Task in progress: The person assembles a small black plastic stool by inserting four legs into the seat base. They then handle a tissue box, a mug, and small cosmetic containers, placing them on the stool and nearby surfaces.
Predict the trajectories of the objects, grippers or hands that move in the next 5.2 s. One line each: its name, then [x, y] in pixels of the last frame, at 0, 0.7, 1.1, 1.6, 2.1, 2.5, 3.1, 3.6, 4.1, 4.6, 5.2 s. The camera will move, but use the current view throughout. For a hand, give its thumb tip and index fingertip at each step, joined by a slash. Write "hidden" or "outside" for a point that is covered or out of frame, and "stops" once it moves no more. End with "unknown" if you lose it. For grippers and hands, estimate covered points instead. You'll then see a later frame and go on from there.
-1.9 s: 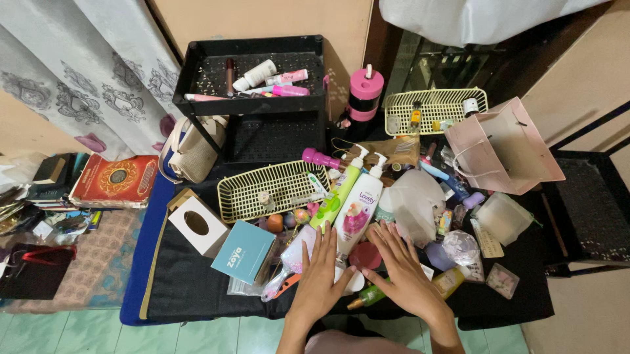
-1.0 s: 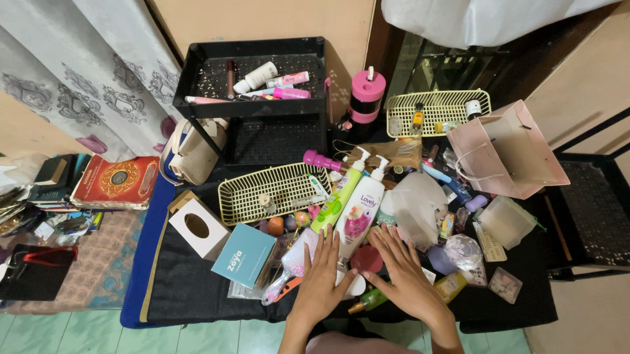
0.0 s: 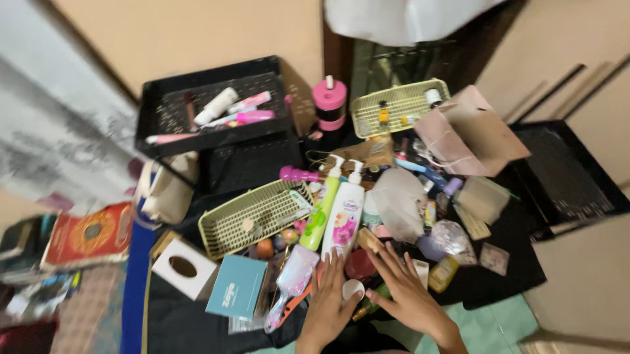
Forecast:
black plastic leg tube: hidden [628, 208] [628, 208] [628, 208] outside outside outside outside outside [516, 241] [504, 234]
black perforated plastic tray (stool seat): [563, 174] [563, 174] [563, 174] [563, 174] [580, 195] [577, 191] [573, 195] [560, 190] [577, 181] stops
left hand: [360, 294]/[339, 255] outside/[408, 338] outside [584, 316]/[578, 295] [573, 257]/[568, 232] [582, 255]/[579, 238] [597, 255]/[591, 237] [607, 247]/[588, 225] [626, 235]/[611, 220] [498, 264]/[480, 245] [468, 249]/[451, 232]
right hand: [368, 294]/[372, 251] outside/[439, 332] outside [628, 352]/[619, 334] [628, 231]/[626, 229] outside [626, 223]/outside [621, 213]/[604, 215] [613, 217]/[599, 219] [510, 253]/[498, 246] [503, 246]/[497, 239]

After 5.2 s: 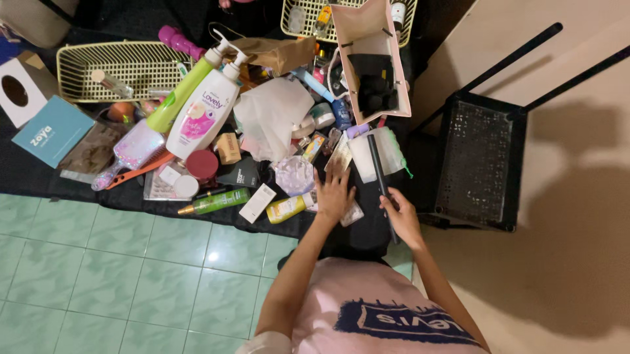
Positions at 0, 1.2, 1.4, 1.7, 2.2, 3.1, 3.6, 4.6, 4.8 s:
black plastic leg tube: [382, 188] [364, 162] [370, 177] [370, 177] [370, 177] [370, 177] [370, 177] [370, 177] [359, 185]
black plastic leg tube: [511, 59] [511, 59] [511, 59] [511, 59] [511, 59] [497, 88] [506, 80] [425, 192] [382, 196]
black perforated plastic tray (stool seat): [480, 163] [480, 163] [480, 163] [480, 163] [480, 163] [473, 177] [466, 181] [485, 161] [485, 161]
left hand: [355, 190]/[347, 168] [375, 203]/[375, 189] [392, 211]/[395, 200] [421, 186]/[420, 166] [436, 113]/[415, 104] [445, 118]/[437, 111] [444, 119]/[437, 113] [418, 202]/[418, 194] [368, 198]/[363, 188]
right hand: [381, 199]/[382, 190] [383, 202]/[385, 188] [416, 208]/[415, 198] [461, 181]/[461, 172] [471, 110]/[490, 93] [449, 96]/[459, 110] [459, 98]/[468, 108] [428, 216]/[421, 205] [398, 231]/[391, 213]

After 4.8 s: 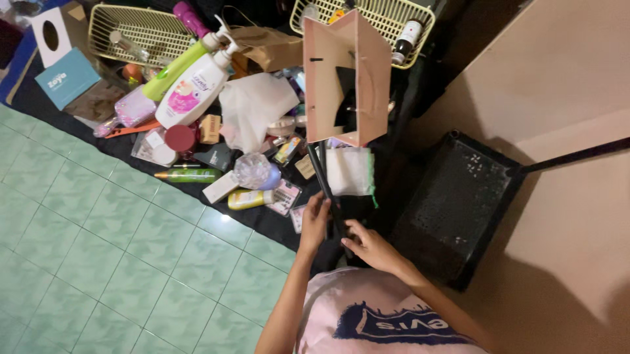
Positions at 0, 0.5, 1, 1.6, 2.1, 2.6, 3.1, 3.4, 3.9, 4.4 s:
black plastic leg tube: [320, 185] [307, 162] [311, 158] [319, 160] stops
black plastic leg tube: [333, 200] [314, 174] [319, 174] [324, 177] [326, 165] stops
black plastic leg tube: [581, 154] [581, 154] [581, 154] [581, 154] [581, 154] [581, 154] [575, 124] [576, 132] [565, 142] [589, 120]
black perforated plastic tray (stool seat): [460, 208] [460, 208] [460, 208] [460, 208] [460, 208] [460, 208] [426, 180] [431, 181] stops
left hand: [329, 201]/[329, 191] [319, 185]/[313, 167] [320, 183]/[311, 163] [325, 191]/[315, 165] [392, 197]/[396, 187] [470, 171]/[481, 153] [474, 151]/[485, 141] [478, 153]/[485, 145] [476, 153]/[484, 143] [472, 147]/[491, 139]
right hand: [343, 241]/[346, 223] [319, 211]/[324, 195] [320, 212]/[330, 190] [327, 208]/[334, 188] [394, 210]/[397, 201] [510, 180]/[522, 174] [502, 136]/[497, 134] [504, 137]/[496, 142] [497, 136]/[494, 154] [507, 141]/[509, 141]

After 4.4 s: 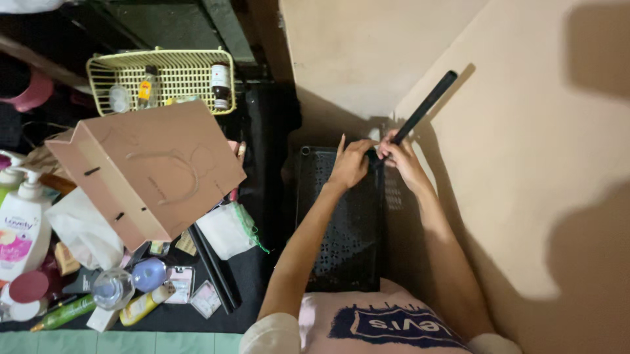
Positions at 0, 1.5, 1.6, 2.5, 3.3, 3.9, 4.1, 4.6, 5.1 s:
black plastic leg tube: [417, 114] [217, 278] [218, 276] [227, 293] stops
black perforated plastic tray (stool seat): [340, 219] [351, 248] [351, 248] [368, 218] [364, 256] [366, 258] [369, 253] [365, 235] [360, 227]
left hand: [364, 159]/[375, 142] [241, 276]/[230, 259] [243, 275]/[230, 258] [339, 269]/[324, 243] [333, 315]/[322, 275] [335, 286]/[320, 261] [338, 289]/[335, 272] [322, 255]/[333, 249] [338, 289]/[336, 287]
right hand: [385, 143]/[387, 141] [243, 330]/[242, 300] [246, 327]/[243, 300] [410, 243]/[431, 230] [400, 253]/[422, 232] [398, 237]/[415, 228] [381, 264]/[411, 242] [335, 287]/[322, 269] [316, 313]/[326, 289]

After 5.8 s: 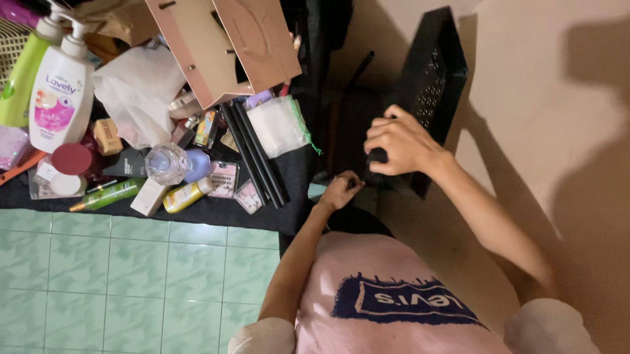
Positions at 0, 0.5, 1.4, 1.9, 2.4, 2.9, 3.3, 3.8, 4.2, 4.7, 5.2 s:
black perforated plastic tray (stool seat): [421, 103] [434, 153] [432, 107] [270, 210] [153, 265] [16, 233] outside outside outside outside outside
white tissue box with oval hole: hidden hidden hidden hidden outside outside outside [0, 85] outside outside outside
left hand: [363, 186]/[358, 185] [367, 192]/[363, 154] [343, 197]/[309, 161] [180, 286]/[152, 252] [54, 350]/[56, 313] outside outside outside outside outside outside
right hand: [373, 167]/[374, 155] [496, 143]/[466, 121] [629, 81]/[551, 37] [358, 167]/[351, 147] [218, 216]/[220, 206] [16, 191]/[18, 180] outside outside outside outside outside

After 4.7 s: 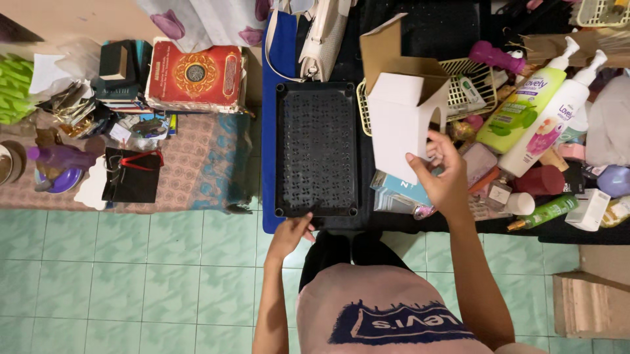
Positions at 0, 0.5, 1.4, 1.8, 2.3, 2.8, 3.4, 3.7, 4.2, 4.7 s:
white tissue box with oval hole: [408, 118] [356, 133] [448, 28] [433, 31] stops
blue Zoya box: [404, 187] [404, 187] [430, 162] [430, 158] [426, 165] [438, 164] [426, 158] [421, 156] stops
left hand: [311, 214]/[310, 229] [377, 181]/[329, 131] [391, 151]/[386, 137] [409, 199]/[396, 148] [395, 190]/[377, 160] [398, 163]/[394, 140] [407, 186]/[383, 151] [406, 187]/[379, 150] [402, 184]/[377, 149] [401, 183]/[377, 147]
right hand: [409, 157]/[421, 133] [364, 170]/[369, 147] [453, 49]/[439, 38] [444, 91]/[447, 68] [442, 175]/[447, 159] [444, 190]/[458, 169] [428, 189]/[413, 140] [421, 189]/[402, 138] [414, 185]/[399, 136] [417, 185]/[399, 131]

